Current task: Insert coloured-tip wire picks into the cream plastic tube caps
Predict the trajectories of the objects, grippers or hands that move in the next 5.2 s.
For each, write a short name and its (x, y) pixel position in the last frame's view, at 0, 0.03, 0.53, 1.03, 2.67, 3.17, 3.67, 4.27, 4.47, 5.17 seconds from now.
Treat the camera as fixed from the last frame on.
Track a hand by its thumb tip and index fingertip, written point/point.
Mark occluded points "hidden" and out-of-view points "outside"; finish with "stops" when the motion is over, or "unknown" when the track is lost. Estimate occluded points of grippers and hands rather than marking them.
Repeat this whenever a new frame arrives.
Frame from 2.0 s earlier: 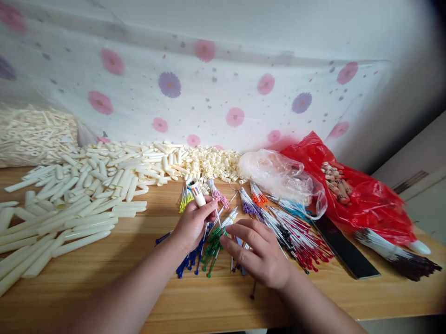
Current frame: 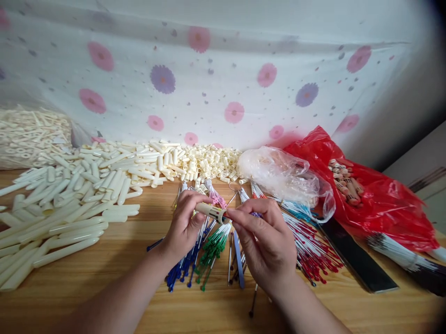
cream slotted plastic tube: (210, 212) (210, 211) (212, 213) (207, 209) (173, 197) (181, 197) (185, 201) (193, 201) (193, 199) (205, 215)
small cream stemmed cap: (246, 230) (246, 230) (246, 230) (246, 230) (246, 230) (246, 230) (246, 230) (246, 230) (246, 230) (237, 221)
left hand: (205, 216)/(213, 204) (204, 215)/(212, 204) (205, 216)/(210, 204) (202, 214)/(203, 202) (196, 196)/(191, 204) (202, 198)/(197, 205) (204, 201)/(201, 207) (208, 203)/(205, 208) (210, 205)/(207, 211) (225, 218)/(226, 212)
right hand: (239, 220)/(227, 213) (239, 220)/(228, 214) (236, 220)/(232, 222) (231, 228)/(220, 219) unknown

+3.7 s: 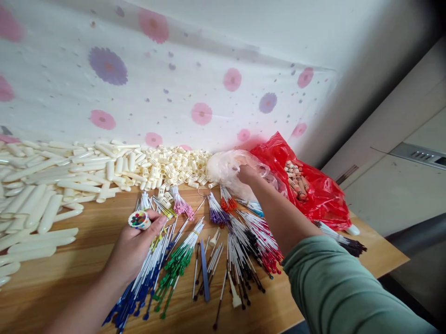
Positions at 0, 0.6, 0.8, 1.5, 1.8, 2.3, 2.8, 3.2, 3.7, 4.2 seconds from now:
cream slotted plastic tube: (140, 221) (150, 220) (151, 218) (165, 235) (155, 231) (163, 232) (161, 237) (164, 236) (147, 233) (152, 229)
small cream stemmed cap: (214, 239) (214, 239) (214, 239) (203, 235) (182, 225) (189, 225) (190, 230) (192, 232) (185, 229) (186, 228)
left hand: (165, 217)/(162, 224) (170, 219)/(167, 226) (172, 222)/(169, 228) (188, 235)/(190, 226) (184, 230)/(184, 235) (188, 231)/(187, 236) (190, 234)/(188, 240) (191, 236)/(188, 243) (184, 236)/(187, 232) (185, 234)/(188, 232)
right hand: (236, 174)/(237, 170) (240, 163)/(242, 163) (255, 167)/(253, 169) (204, 244)/(200, 236) (194, 222)/(193, 209) (217, 213)/(220, 203) (200, 223)/(202, 226) (200, 225)/(194, 220) (192, 233)/(182, 226) (199, 226)/(195, 228)

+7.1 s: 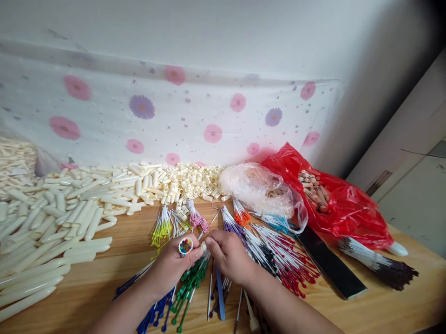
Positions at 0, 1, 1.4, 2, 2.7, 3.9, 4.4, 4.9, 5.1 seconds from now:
cream slotted plastic tube: (185, 247) (197, 254) (190, 251) (188, 244) (185, 250) (199, 242) (200, 247) (203, 250) (206, 248)
small cream stemmed cap: (204, 247) (204, 254) (204, 257) (206, 245) (207, 252) (229, 245) (219, 248) (214, 245) (217, 239)
left hand: (204, 248)/(194, 261) (208, 255)/(196, 265) (206, 263)/(192, 279) (206, 253)/(200, 263) (207, 256)/(198, 271) (209, 245)/(203, 252) (207, 251)/(203, 258) (208, 253)/(206, 255) (213, 258)/(208, 263)
right hand: (206, 242)/(212, 253) (206, 244)/(213, 257) (205, 250)/(212, 261) (208, 242)/(210, 247) (208, 247)/(213, 254) (236, 243)/(235, 244) (223, 254)/(223, 251) (216, 240)/(225, 250) (219, 232)/(229, 243)

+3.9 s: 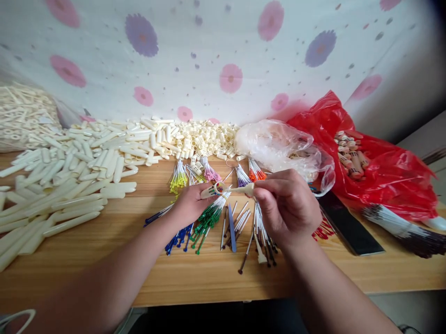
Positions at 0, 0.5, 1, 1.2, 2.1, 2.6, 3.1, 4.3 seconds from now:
cream slotted plastic tube: (211, 191) (213, 196) (216, 197) (219, 196) (224, 195) (221, 191) (222, 193) (218, 198)
small cream stemmed cap: (246, 190) (234, 193) (227, 192) (231, 187) (236, 187) (231, 177) stops
left hand: (222, 194)/(215, 200) (219, 199)/(215, 205) (220, 201)/(217, 203) (225, 206)/(219, 209) (226, 201)/(216, 212) (223, 192)/(219, 206) (223, 194)/(220, 208) (221, 195)/(222, 212)
right hand: (254, 189)/(254, 190) (238, 199)/(239, 196) (230, 187)/(238, 197) (233, 181)/(243, 192) (235, 180)/(244, 187) (239, 173)/(233, 173) (226, 193)/(233, 176) (231, 183)/(231, 173)

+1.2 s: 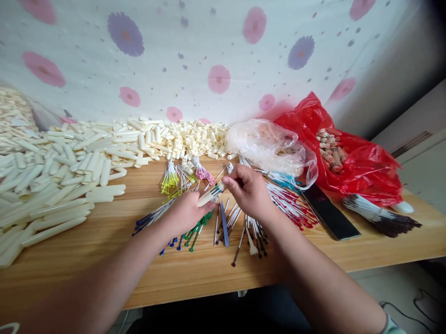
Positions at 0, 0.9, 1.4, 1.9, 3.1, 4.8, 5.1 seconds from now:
cream slotted plastic tube: (210, 194) (215, 193) (213, 189) (213, 191) (210, 196) (353, 140) (327, 135)
small cream stemmed cap: (222, 185) (226, 184) (221, 175) (223, 176) (222, 174) hidden hidden
left hand: (217, 203)/(212, 207) (218, 199)/(208, 210) (214, 190)/(211, 204) (214, 191)/(213, 206) (212, 192)/(214, 209) (213, 197)/(212, 204) (206, 189)/(205, 196)
right hand: (223, 178)/(233, 189) (225, 178)/(234, 184) (229, 171)/(224, 172) (217, 190)/(223, 174) (221, 181)/(222, 171) (370, 141)/(377, 141) (318, 138)/(326, 141)

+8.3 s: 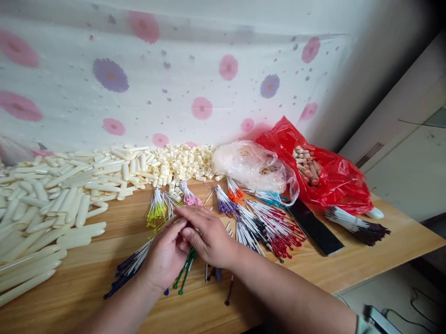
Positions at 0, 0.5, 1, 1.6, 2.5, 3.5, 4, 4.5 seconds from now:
small cream stemmed cap: hidden (180, 226) (184, 225) (194, 225) (196, 226) (196, 222) stops
left hand: (190, 218)/(186, 226) (196, 223)/(192, 228) (198, 228)/(196, 232) (199, 232)/(199, 236) (197, 232)/(192, 241) (197, 225)/(187, 239) stops
right hand: (183, 233)/(172, 212) (194, 229)/(181, 224) (197, 237)/(194, 228) (200, 226)/(203, 224) (198, 227)/(201, 230) (197, 223)/(201, 225) (196, 219)/(203, 227) (197, 218)/(206, 229)

